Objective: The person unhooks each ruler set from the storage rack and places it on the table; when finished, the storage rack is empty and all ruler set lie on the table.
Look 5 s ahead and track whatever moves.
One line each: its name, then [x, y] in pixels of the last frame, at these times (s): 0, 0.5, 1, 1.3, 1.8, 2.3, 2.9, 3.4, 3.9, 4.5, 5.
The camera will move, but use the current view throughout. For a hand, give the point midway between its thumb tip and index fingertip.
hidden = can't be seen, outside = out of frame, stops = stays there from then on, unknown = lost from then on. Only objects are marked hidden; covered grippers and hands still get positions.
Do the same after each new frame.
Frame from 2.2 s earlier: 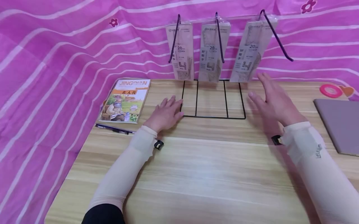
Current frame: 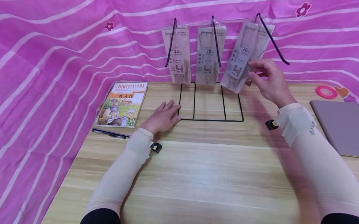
clear 20 cm ruler set packet: [246, 57] [252, 62] [262, 74] [268, 82] [275, 94] [282, 103] [294, 108] [307, 111] [307, 115] [301, 114] [297, 113]
right hand: [249, 69] [262, 65] [274, 76] [284, 87] [292, 99] [299, 108] [312, 115] [326, 110] [320, 108] [310, 108] [302, 108]

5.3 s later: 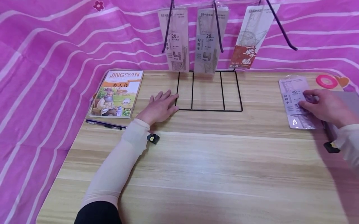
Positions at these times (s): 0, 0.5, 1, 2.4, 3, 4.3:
clear 20 cm ruler set packet: [297, 103] [297, 103] [297, 103] hidden [296, 117] [296, 117]
red and white ruler set packet: [254, 37] [254, 37] [254, 37] [254, 37] [249, 38] [257, 47]
right hand: [303, 98] [301, 101] [304, 102] [258, 58] [250, 52] [263, 55]

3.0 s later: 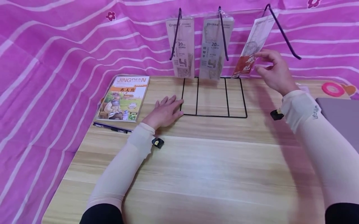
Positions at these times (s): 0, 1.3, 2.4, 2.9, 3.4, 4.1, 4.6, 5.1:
red and white ruler set packet: [254, 46] [261, 54] [277, 76] [284, 86] [290, 98] [305, 107] [313, 107] [292, 105]
right hand: [254, 59] [268, 62] [287, 83] [295, 95] [305, 106] [317, 117] [327, 112] [303, 104]

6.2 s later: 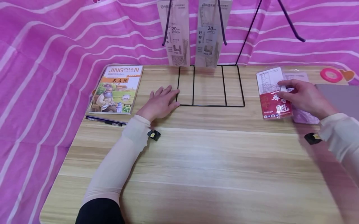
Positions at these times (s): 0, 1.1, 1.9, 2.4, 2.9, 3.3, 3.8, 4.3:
red and white ruler set packet: [273, 93] [270, 96] [270, 81] stops
clear 20 cm ruler set packet: [211, 32] [211, 32] [211, 32] [211, 32] [211, 34] [210, 34] [213, 39] [217, 46]
right hand: [278, 88] [275, 92] [238, 67] [221, 58] [216, 54] [213, 51] [222, 53] [227, 54]

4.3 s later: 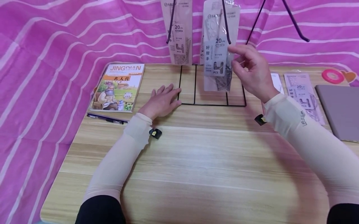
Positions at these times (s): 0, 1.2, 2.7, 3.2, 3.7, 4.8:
clear 20 cm ruler set packet: [220, 45] [231, 76] [269, 99] [265, 122] [257, 137] [254, 145]
right hand: [231, 53] [246, 83] [286, 106] [281, 124] [271, 136] [260, 142]

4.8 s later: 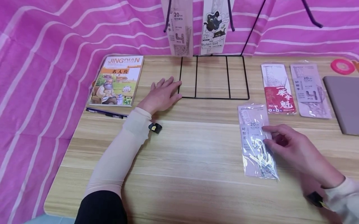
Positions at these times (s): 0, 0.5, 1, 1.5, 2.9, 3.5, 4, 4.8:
black cat ruler set packet: [216, 24] [216, 24] [216, 24] [216, 24] [216, 24] [212, 23] [217, 30] [224, 47]
right hand: [264, 137] [263, 137] [267, 134] [263, 115] [223, 39] [219, 34] [228, 39] [238, 54]

